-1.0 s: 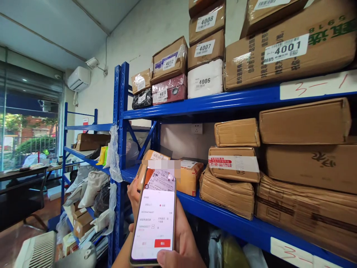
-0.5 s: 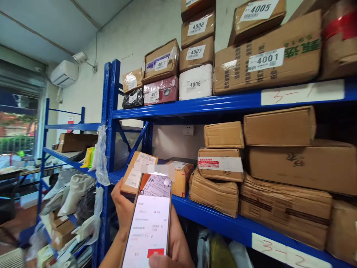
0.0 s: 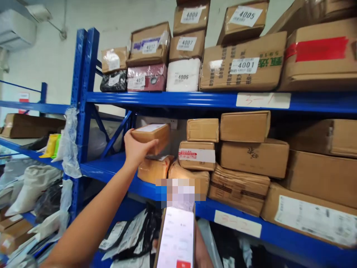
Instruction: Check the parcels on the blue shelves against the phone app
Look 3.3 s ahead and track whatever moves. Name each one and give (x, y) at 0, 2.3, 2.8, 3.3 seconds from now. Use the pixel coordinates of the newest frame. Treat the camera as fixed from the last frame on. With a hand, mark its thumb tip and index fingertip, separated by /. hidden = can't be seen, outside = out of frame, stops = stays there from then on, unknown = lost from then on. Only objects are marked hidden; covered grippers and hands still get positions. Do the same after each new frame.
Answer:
smartphone: (177, 232) outside outside outside
small brown cardboard box: (152, 138) (167, 144) stops
left hand: (155, 142)/(132, 130) outside outside outside
right hand: (190, 232)/(165, 224) outside outside outside

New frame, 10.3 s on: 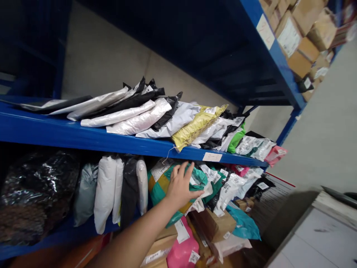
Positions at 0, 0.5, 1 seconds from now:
teal and yellow plastic parcel: (172, 186) (173, 180) (182, 180)
left hand: (202, 191)/(193, 165) (193, 186)/(199, 184) (196, 189)/(199, 184)

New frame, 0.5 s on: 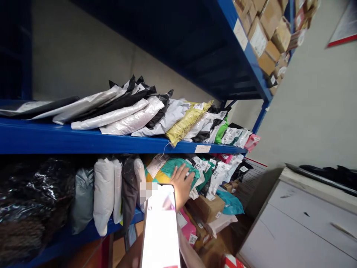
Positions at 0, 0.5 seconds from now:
teal and yellow plastic parcel: (170, 175) (179, 174)

